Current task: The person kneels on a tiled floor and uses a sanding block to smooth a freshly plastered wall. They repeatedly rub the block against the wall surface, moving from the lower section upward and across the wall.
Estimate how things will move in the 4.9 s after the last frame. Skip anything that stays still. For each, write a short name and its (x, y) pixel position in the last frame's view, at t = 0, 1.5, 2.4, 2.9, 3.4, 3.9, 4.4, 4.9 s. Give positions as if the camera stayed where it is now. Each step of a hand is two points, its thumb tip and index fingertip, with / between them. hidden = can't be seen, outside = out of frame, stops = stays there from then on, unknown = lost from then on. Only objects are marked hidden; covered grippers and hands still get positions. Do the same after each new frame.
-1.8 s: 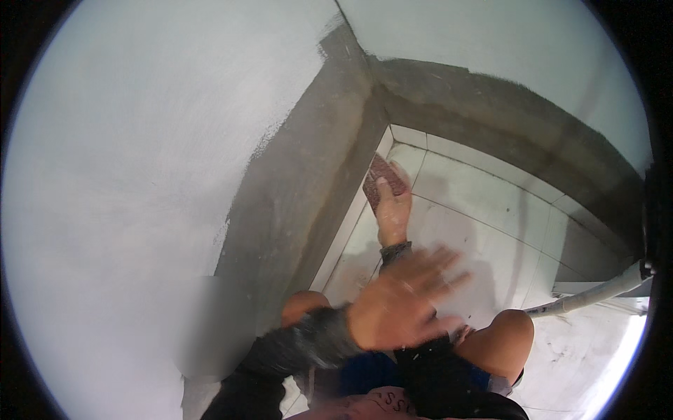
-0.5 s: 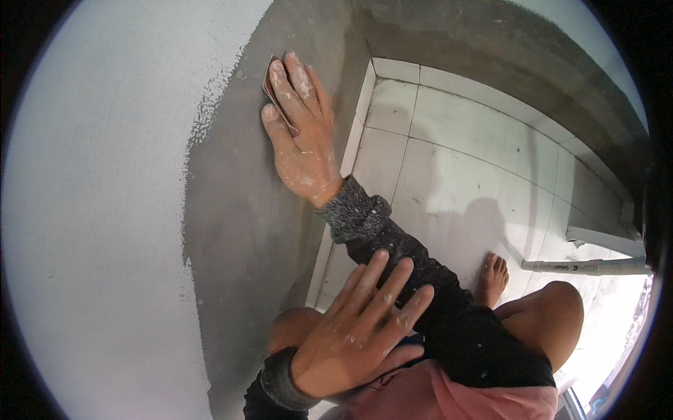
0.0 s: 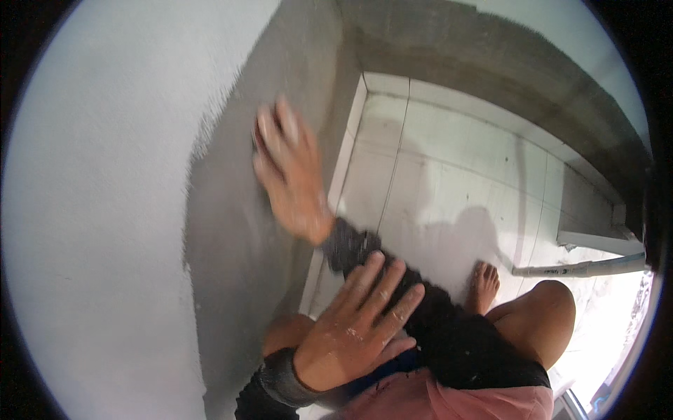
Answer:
reddish-brown sanding block: (268, 139) (238, 140) (303, 51) (298, 82) (301, 69) (300, 44) (269, 117) (285, 91)
left hand: (415, 354)/(432, 293) (389, 403)/(421, 279) (413, 344)/(413, 270) (418, 328)/(412, 261) (430, 345)/(431, 260) (430, 342)/(426, 260) (437, 344)/(431, 263) (433, 375)/(428, 289)
right hand: (255, 160)/(258, 112) (231, 159)/(233, 93) (280, 83)/(296, 53) (282, 80)/(298, 46) (285, 77)/(301, 42) (285, 83)/(298, 42) (250, 143)/(260, 97) (264, 116)/(292, 78)

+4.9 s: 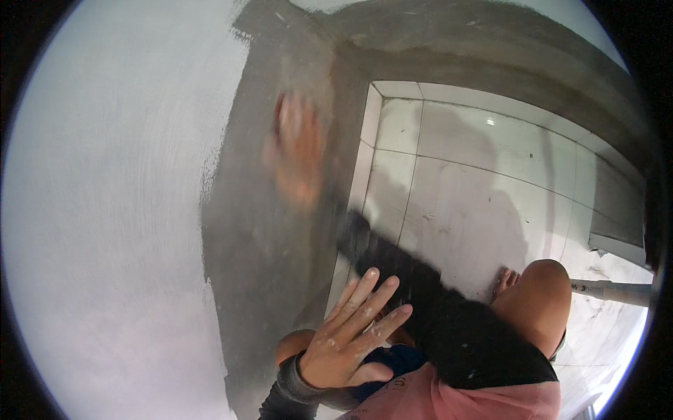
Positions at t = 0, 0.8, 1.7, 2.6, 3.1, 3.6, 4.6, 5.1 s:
reddish-brown sanding block: (287, 120) (302, 129) (300, 189) (302, 187) (310, 183) (306, 186) (301, 197) (303, 203)
left hand: (391, 385)/(409, 304) (391, 372)/(402, 298) (391, 386)/(411, 316) (394, 380)/(408, 331) (390, 358)/(392, 304) (401, 364)/(409, 309) (401, 366)/(411, 313) (404, 377)/(417, 325)
right hand: (273, 144)/(289, 108) (278, 161)/(303, 123) (293, 188)/(303, 159) (300, 185)/(303, 157) (295, 185)/(303, 153) (296, 189)/(299, 158) (285, 201)/(286, 171) (289, 204)/(290, 175)

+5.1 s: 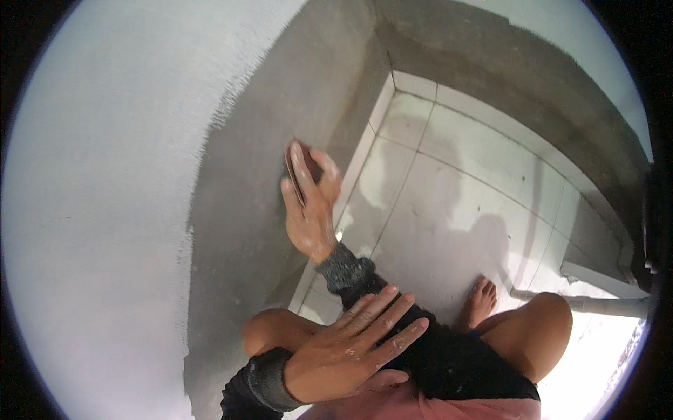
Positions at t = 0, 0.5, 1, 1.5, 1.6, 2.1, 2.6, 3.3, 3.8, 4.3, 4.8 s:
reddish-brown sanding block: (302, 170) (307, 125) (298, 127) (292, 152) (297, 95) (273, 98) (274, 148) (307, 89) (321, 22) (287, 73) (263, 102)
left hand: (397, 376)/(420, 319) (399, 370)/(413, 309) (395, 355)/(406, 296) (404, 344)/(416, 285) (401, 341)/(408, 279) (405, 357)/(419, 285) (375, 306)/(356, 241) (378, 322)/(364, 267) (386, 329)/(386, 281) (375, 302)/(347, 250) (382, 350)/(357, 288)
right hand: (285, 167)/(294, 136) (286, 154)/(302, 118) (277, 151)/(290, 108) (269, 149)/(284, 107) (268, 121)/(293, 73) (248, 132)/(270, 79) (255, 146)/(277, 101) (291, 83)/(308, 48) (287, 53)/(307, 23) (276, 63)/(295, 29) (250, 106)/(269, 59)

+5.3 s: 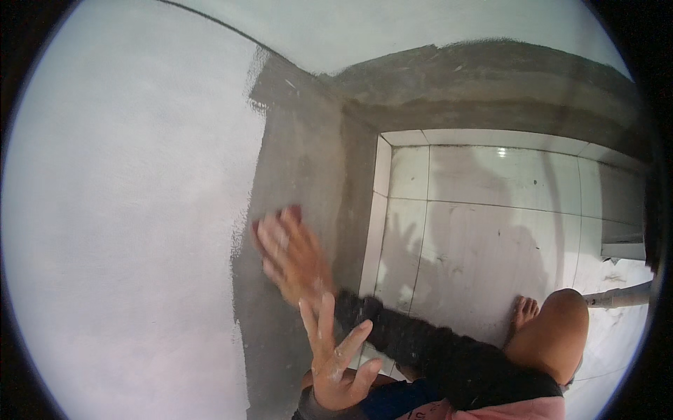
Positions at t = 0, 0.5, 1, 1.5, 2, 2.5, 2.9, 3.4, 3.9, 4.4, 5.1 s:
reddish-brown sanding block: (276, 231) (304, 193) (300, 122) (317, 163) (309, 144) (300, 118) (304, 125) (306, 164) (306, 120) (296, 243) (292, 298)
left hand: (384, 358)/(369, 322) (395, 342)/(384, 309) (393, 337)/(382, 306) (384, 337)/(370, 306) (383, 353)/(369, 319) (389, 357)/(381, 324) (392, 362)/(382, 327) (403, 359)/(398, 309) (342, 391)/(369, 330) (368, 358)/(373, 317) (417, 403)/(424, 350)
right hand: (264, 251)/(262, 215) (293, 202)/(296, 172) (292, 153)/(297, 122) (305, 171)/(303, 143) (295, 162)/(295, 130) (291, 154)/(293, 123) (295, 150)/(296, 123) (291, 161)/(295, 140) (295, 144)/(300, 120) (271, 258)/(283, 216) unknown

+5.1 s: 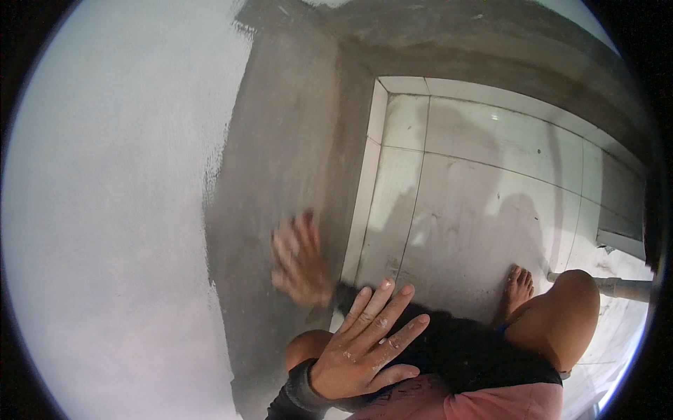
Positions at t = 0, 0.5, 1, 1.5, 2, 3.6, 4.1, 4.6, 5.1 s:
reddish-brown sanding block: (277, 254) (276, 293) (326, 120) (342, 209) (358, 179) (328, 116) (330, 108) (325, 130) (325, 93)
left hand: (420, 377)/(428, 318) (419, 364)/(423, 312) (316, 289)/(288, 261) (327, 134)/(318, 94) (305, 302)/(311, 272) (342, 379)/(339, 358) (346, 372)/(340, 353) (341, 367)/(336, 345) (337, 362)/(333, 341)

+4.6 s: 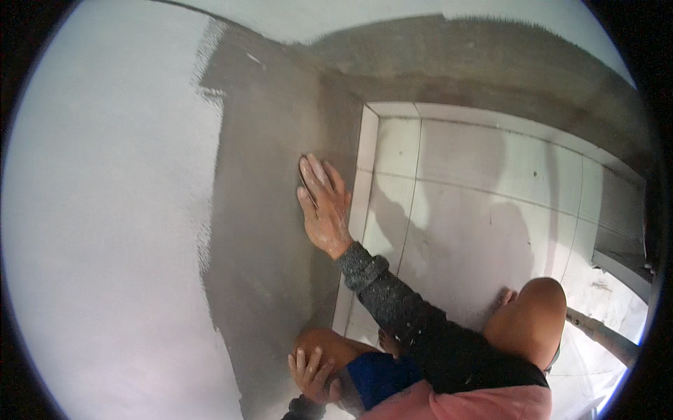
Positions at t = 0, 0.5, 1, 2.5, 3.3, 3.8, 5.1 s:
reddish-brown sanding block: (312, 177) (310, 138) (311, 142) (332, 156) (322, 107) (274, 94) (342, 112)
left hand: (337, 380)/(333, 362) (334, 376)/(330, 358) (334, 376)/(329, 357) (321, 368)/(322, 349) (323, 365)/(325, 347) stops
right hand: (299, 174)/(304, 145) (299, 162)/(304, 133) (291, 159)/(300, 130) (318, 164)/(339, 140) (313, 122)/(326, 98) (285, 116)/(295, 85) (332, 124)/(345, 106)

